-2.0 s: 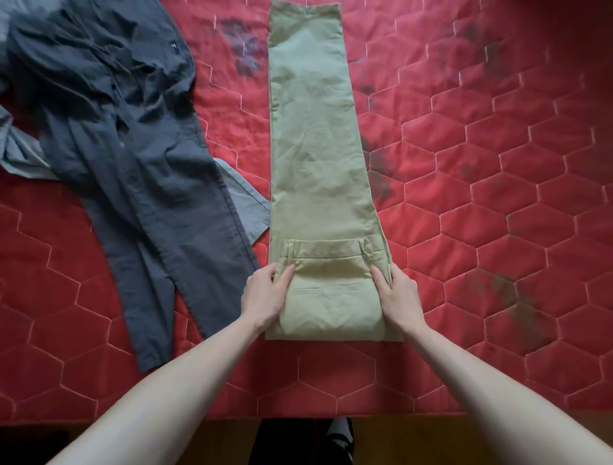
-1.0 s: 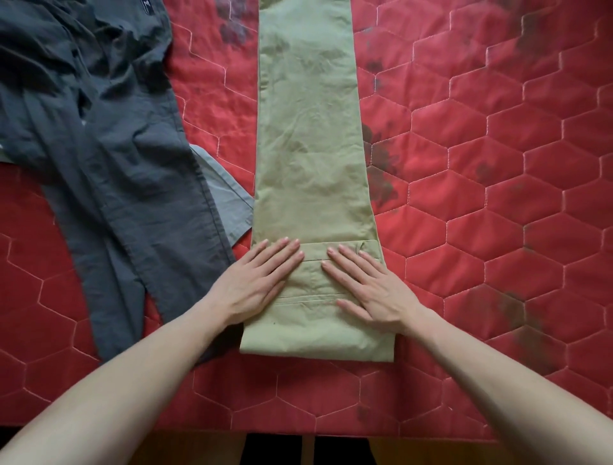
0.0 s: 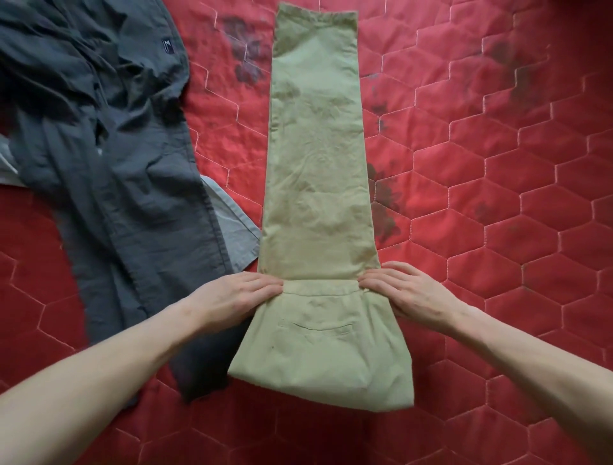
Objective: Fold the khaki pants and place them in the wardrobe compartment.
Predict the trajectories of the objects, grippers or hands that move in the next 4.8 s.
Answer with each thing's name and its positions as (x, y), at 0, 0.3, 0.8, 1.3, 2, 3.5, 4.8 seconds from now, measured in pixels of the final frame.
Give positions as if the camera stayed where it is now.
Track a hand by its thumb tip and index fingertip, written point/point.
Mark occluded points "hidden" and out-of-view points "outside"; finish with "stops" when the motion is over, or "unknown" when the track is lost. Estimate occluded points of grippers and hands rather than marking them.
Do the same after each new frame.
khaki pants: (319, 230) (322, 224) (321, 203) (320, 197) (320, 197) (315, 209) (320, 212)
left hand: (265, 301)/(281, 288) (285, 314)/(282, 304) (253, 261)/(244, 250) (304, 245)/(302, 209) (245, 238)/(276, 213) (300, 218)/(294, 186) (262, 229)/(279, 195)
right hand: (374, 295)/(362, 280) (388, 296)/(386, 291) (384, 269)/(401, 255) (334, 227)/(339, 195) (395, 223)/(360, 200) (336, 209)/(330, 179) (373, 223)/(357, 195)

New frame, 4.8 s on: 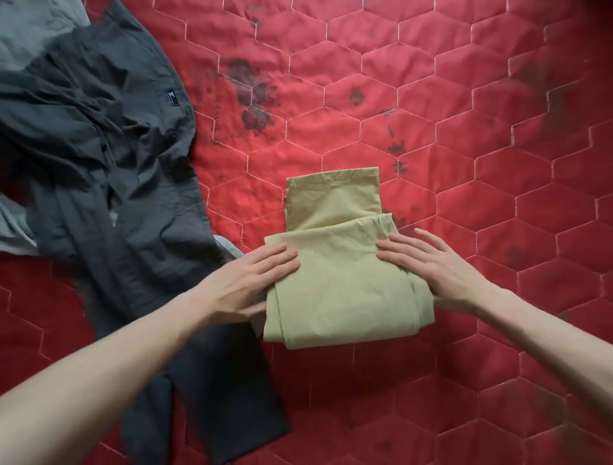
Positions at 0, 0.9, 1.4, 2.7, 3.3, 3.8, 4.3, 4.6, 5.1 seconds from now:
khaki pants: (340, 268) (322, 212) (321, 212) (319, 211) (300, 204) hidden hidden hidden hidden
left hand: (282, 296)/(297, 257) (285, 226)/(250, 215) (315, 215)/(292, 177) (299, 231)/(282, 221) (277, 233)/(235, 212) unknown
right hand: (398, 282)/(379, 250) (369, 210)/(397, 193) (326, 202)/(343, 162) (349, 209)/(374, 208) (341, 202)/(376, 155) unknown

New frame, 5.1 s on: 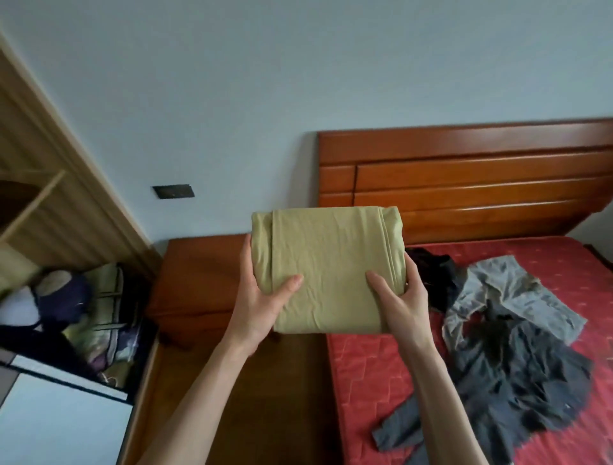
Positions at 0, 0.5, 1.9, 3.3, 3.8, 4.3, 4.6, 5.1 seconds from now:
khaki pants: (329, 268) (191, 220) outside outside outside outside stops
left hand: (302, 278)/(255, 232) (169, 232)/(141, 222) outside outside outside outside outside outside
right hand: (369, 273)/(386, 248) (224, 209)/(232, 186) outside outside outside outside outside outside

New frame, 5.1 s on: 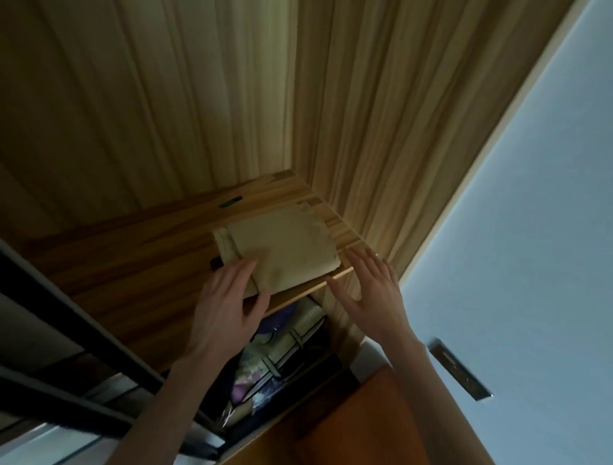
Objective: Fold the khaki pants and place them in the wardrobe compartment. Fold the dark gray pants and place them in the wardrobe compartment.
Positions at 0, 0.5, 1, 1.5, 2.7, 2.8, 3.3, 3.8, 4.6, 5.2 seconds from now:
left hand: (265, 288)/(253, 262) (314, 363)/(318, 320) outside unknown
right hand: (331, 277)/(346, 249) (388, 402)/(433, 362) outside unknown

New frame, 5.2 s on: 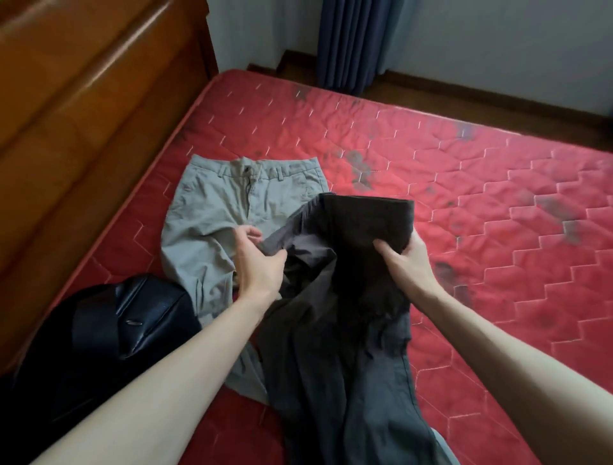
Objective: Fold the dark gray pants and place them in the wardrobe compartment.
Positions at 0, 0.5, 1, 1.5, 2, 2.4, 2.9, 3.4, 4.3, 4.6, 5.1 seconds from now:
dark gray pants: (340, 326) (417, 378) hidden hidden hidden hidden hidden hidden hidden hidden outside
left hand: (282, 249)/(262, 236) (272, 320)/(237, 303) unknown
right hand: (376, 242)/(381, 231) outside unknown

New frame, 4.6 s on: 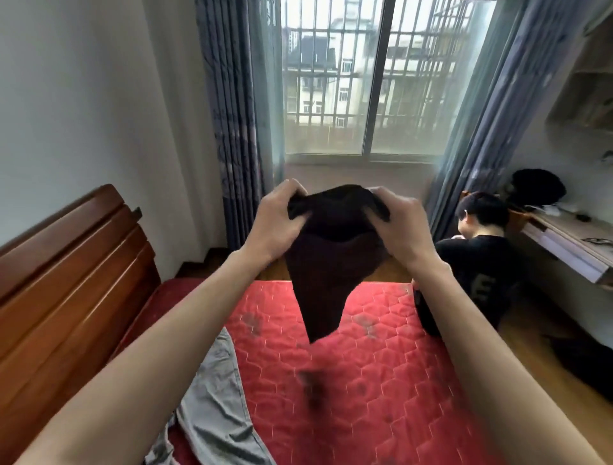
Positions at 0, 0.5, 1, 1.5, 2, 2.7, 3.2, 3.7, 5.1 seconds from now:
dark gray pants: (330, 254) (308, 431) outside outside outside outside outside outside outside
left hand: (307, 213)/(302, 206) outside outside outside outside outside outside outside outside
right hand: (365, 206)/(363, 196) outside outside outside outside outside outside outside outside

